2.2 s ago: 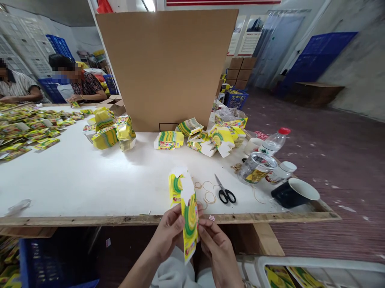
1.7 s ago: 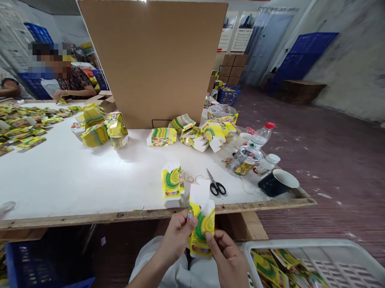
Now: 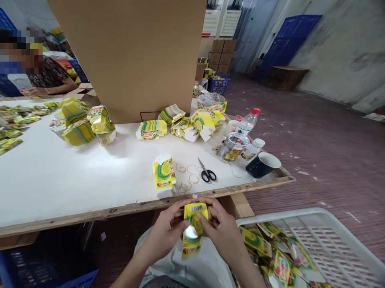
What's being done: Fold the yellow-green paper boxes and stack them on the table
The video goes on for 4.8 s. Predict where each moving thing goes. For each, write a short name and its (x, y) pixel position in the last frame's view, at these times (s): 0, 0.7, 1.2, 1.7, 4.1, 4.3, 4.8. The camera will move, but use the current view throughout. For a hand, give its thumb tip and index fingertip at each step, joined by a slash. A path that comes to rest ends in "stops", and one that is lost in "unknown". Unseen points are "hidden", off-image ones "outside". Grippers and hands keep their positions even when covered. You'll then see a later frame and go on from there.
yellow-green paper box: (194, 228) (236, 244) hidden hidden hidden hidden hidden
yellow-green paper box: hidden (165, 172) (167, 174) (180, 208) (324, 246) (305, 259) (305, 259)
yellow-green paper box: hidden hidden hidden (164, 173) (164, 173) (173, 177) (176, 209)
left hand: (192, 222)/(193, 201) (188, 214)/(192, 200) (173, 198)/(174, 184) (174, 210)/(186, 201) (171, 189)/(167, 171) (174, 195)/(172, 177) (171, 208)/(182, 195)
right hand: (197, 213)/(196, 200) (238, 228)/(231, 221) (176, 180)/(177, 176) (190, 208)/(190, 205) (234, 207)/(234, 199) (186, 184)/(188, 180) (185, 204)/(186, 199)

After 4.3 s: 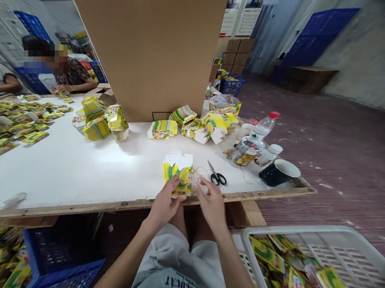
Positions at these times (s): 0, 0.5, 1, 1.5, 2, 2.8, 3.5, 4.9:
yellow-green paper box: (184, 178) (188, 209) (195, 209) (200, 235) (197, 228) (201, 231) hidden hidden
yellow-green paper box: hidden (175, 172) (175, 172) (175, 172) (175, 172) (175, 172) (184, 178) (182, 195)
left hand: (184, 196)/(182, 178) (182, 208)/(193, 197) (191, 208)/(184, 189) (196, 237)/(192, 201) (196, 224)/(198, 205) (202, 230)/(201, 207) (185, 199)/(185, 179) (182, 198)/(188, 193)
right hand: (196, 186)/(198, 182) (196, 205)/(196, 201) (198, 210)/(200, 204) (209, 217)/(206, 221) (205, 217)/(203, 203) (208, 216)/(203, 206) (197, 192)/(199, 186) (188, 207)/(187, 202)

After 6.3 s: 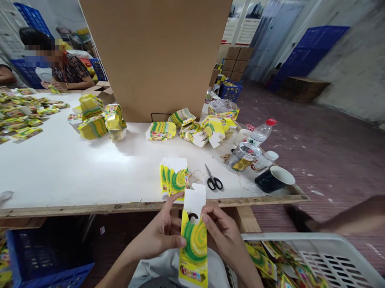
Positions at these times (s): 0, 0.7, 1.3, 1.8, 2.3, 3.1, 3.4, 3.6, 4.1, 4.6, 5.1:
yellow-green paper box: (179, 179) (179, 179) (179, 179) (181, 183) (190, 190) (188, 204) (189, 224) (190, 233) (192, 225) (192, 230) (192, 232)
left hand: (190, 246)/(187, 200) (190, 230)/(191, 202) (197, 233)/(199, 208) (180, 200)/(181, 181) (178, 197)/(179, 181) (186, 205)/(177, 184) (186, 223)/(186, 201) (188, 231)/(188, 201) (190, 222)/(190, 203) (192, 225)/(191, 202) (193, 228)/(192, 204)
right hand: (202, 214)/(201, 223) (192, 216)/(194, 203) (202, 215)/(200, 208) (228, 219)/(228, 216) (199, 197)/(199, 194) (192, 212)/(195, 203) (198, 216)/(197, 201) (200, 215)/(197, 220) (206, 211)/(200, 199) (192, 217)/(193, 203) (198, 214)/(194, 203)

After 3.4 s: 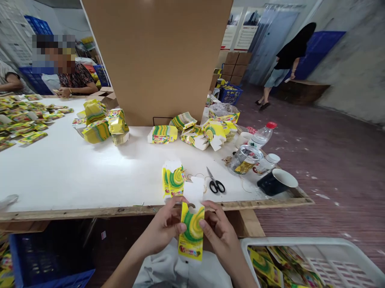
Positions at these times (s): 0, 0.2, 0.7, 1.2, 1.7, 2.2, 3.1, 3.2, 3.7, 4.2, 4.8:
yellow-green paper box: (192, 226) (194, 236) (196, 228) (195, 233) (195, 234) hidden hidden hidden hidden hidden hidden
yellow-green paper box: (175, 179) (175, 179) (175, 179) (175, 179) (175, 179) (178, 180) (182, 210) (182, 210) (186, 207) (189, 231) (190, 223)
left hand: (189, 225)/(189, 204) (191, 233)/(190, 203) (193, 225)/(193, 206) (195, 228)/(193, 205) (196, 231)/(195, 207) (182, 200)/(181, 181) (176, 201)/(184, 194) (178, 201)/(184, 192) (183, 203)/(179, 189) (186, 228)/(187, 202) (187, 220)/(190, 201)
right hand: (201, 218)/(200, 204) (203, 218)/(200, 223) (208, 213)/(203, 202) (195, 220)/(195, 206) (201, 216)/(197, 206) (244, 224)/(243, 216) (190, 205)/(189, 202) (190, 206)/(189, 203) (190, 207)/(191, 206) (200, 210)/(198, 216) (196, 213)/(198, 200)

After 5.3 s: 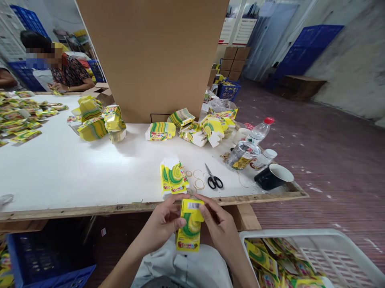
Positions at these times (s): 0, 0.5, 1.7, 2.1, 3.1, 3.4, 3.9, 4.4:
yellow-green paper box: (176, 175) (176, 175) (180, 201) (178, 201) (188, 219) (187, 221) (186, 218) (280, 238)
left hand: (189, 219)/(190, 198) (180, 198)/(179, 181) (175, 195)/(181, 191) (177, 200)/(166, 184) (185, 215)/(186, 198) (184, 215)/(187, 197) (184, 213)/(186, 195) (177, 194)/(175, 176)
right hand: (197, 207)/(193, 196) (259, 225)/(255, 218) (185, 205)/(184, 202) (183, 207)/(184, 210) (206, 203)/(198, 199) (194, 209)/(191, 198) (192, 209)/(193, 197) (252, 222)/(253, 211)

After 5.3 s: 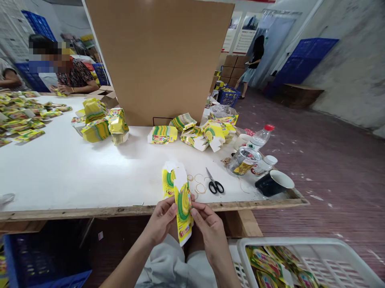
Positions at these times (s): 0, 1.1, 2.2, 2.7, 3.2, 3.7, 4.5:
yellow-green paper box: (183, 206) (189, 233) (195, 232) hidden hidden hidden hidden
yellow-green paper box: hidden (174, 179) (174, 179) (180, 183) (180, 198) (179, 202) (186, 230)
left hand: (179, 204)/(187, 198) (187, 227)/(187, 200) (195, 225)/(195, 205) (183, 206)/(183, 186) (172, 193)/(179, 189) (177, 199)/(178, 193) (184, 229)/(180, 195)
right hand: (191, 209)/(189, 203) (203, 206)/(203, 205) (208, 214)/(206, 208) (198, 197)/(198, 196) (190, 205)/(191, 200) (186, 210)/(185, 214) (197, 210)/(195, 213)

